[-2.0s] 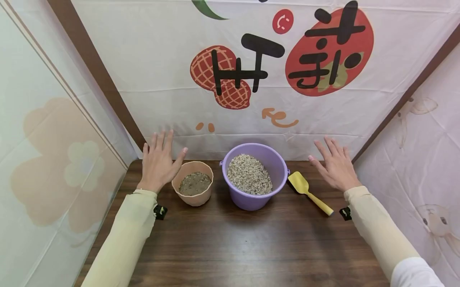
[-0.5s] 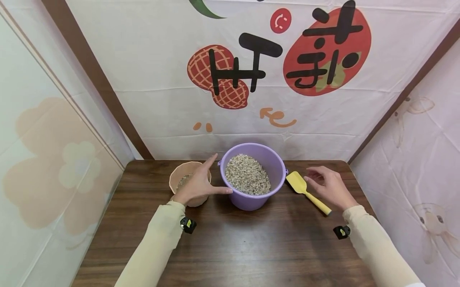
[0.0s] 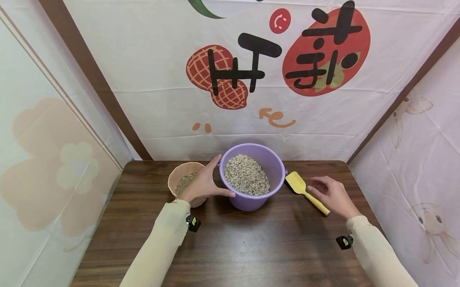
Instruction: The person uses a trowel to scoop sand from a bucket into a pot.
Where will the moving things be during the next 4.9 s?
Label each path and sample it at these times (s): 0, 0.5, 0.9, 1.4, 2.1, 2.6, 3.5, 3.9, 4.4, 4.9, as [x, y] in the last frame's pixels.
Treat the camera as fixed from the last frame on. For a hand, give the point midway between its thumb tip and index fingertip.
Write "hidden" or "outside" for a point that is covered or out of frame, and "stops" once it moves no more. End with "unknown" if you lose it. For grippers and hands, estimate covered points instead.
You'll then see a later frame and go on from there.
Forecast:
yellow plastic trowel: [305, 193] [305, 193] [305, 193] [305, 193] [305, 193] [305, 191] [306, 192] [310, 190] [318, 178] [322, 169]
right hand: [299, 184] [305, 192] [309, 200] [308, 206] [310, 205] [310, 199] [308, 198] [310, 195] [321, 185] [326, 178]

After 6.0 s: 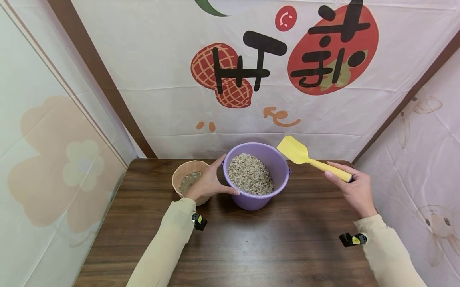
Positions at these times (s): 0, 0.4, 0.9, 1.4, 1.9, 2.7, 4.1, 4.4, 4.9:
yellow plastic trowel: [310, 161] [301, 161] [290, 166] [284, 170] [278, 172] [275, 169] [270, 167] [267, 167] [264, 167]
right hand: [319, 168] [310, 167] [297, 168] [287, 171] [280, 172] [276, 169] [270, 162] [267, 162] [262, 163]

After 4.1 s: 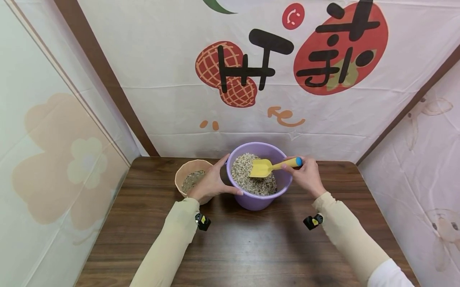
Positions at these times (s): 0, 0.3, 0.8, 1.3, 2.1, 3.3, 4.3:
yellow plastic trowel: [274, 167] [271, 167] [268, 167] [267, 168] [265, 170] [274, 162] [276, 165]
right hand: [274, 162] [271, 162] [266, 163] [265, 163] [268, 165] [282, 159] [283, 163]

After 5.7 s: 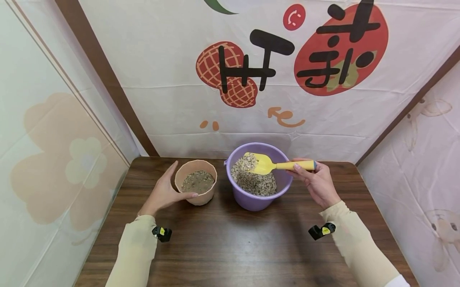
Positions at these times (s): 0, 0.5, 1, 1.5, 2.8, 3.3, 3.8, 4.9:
yellow plastic trowel: [277, 166] [276, 166] [274, 166] [257, 165] [216, 169] [215, 168] [217, 166] [220, 163]
right hand: [283, 163] [283, 163] [281, 163] [264, 161] [217, 164] [214, 162] [214, 160] [216, 158]

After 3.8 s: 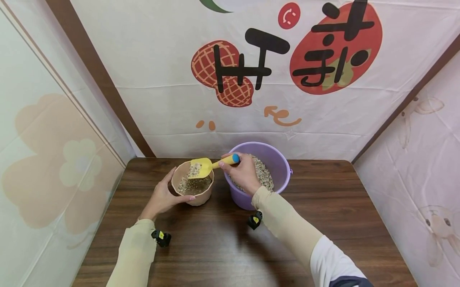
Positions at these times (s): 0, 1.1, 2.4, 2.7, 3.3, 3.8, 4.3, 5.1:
yellow plastic trowel: [213, 166] [217, 163] [224, 160] [235, 158] [257, 157] [271, 161] [277, 165] [280, 166]
right hand: [211, 160] [212, 158] [228, 155] [240, 154] [262, 154] [277, 159] [283, 162] [286, 164]

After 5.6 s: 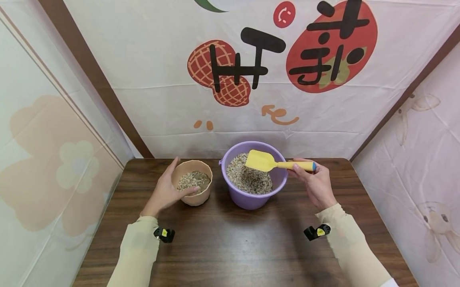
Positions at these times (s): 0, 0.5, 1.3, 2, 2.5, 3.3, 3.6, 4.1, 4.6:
yellow plastic trowel: [278, 165] [278, 165] [279, 166] [277, 168] [273, 168] [266, 171] [263, 171] [260, 170] [257, 168]
left hand: [179, 171] [207, 170] [223, 170] stops
right hand: [284, 162] [283, 162] [285, 163] [280, 164] [275, 162] [265, 165] [261, 165] [258, 164] [257, 161]

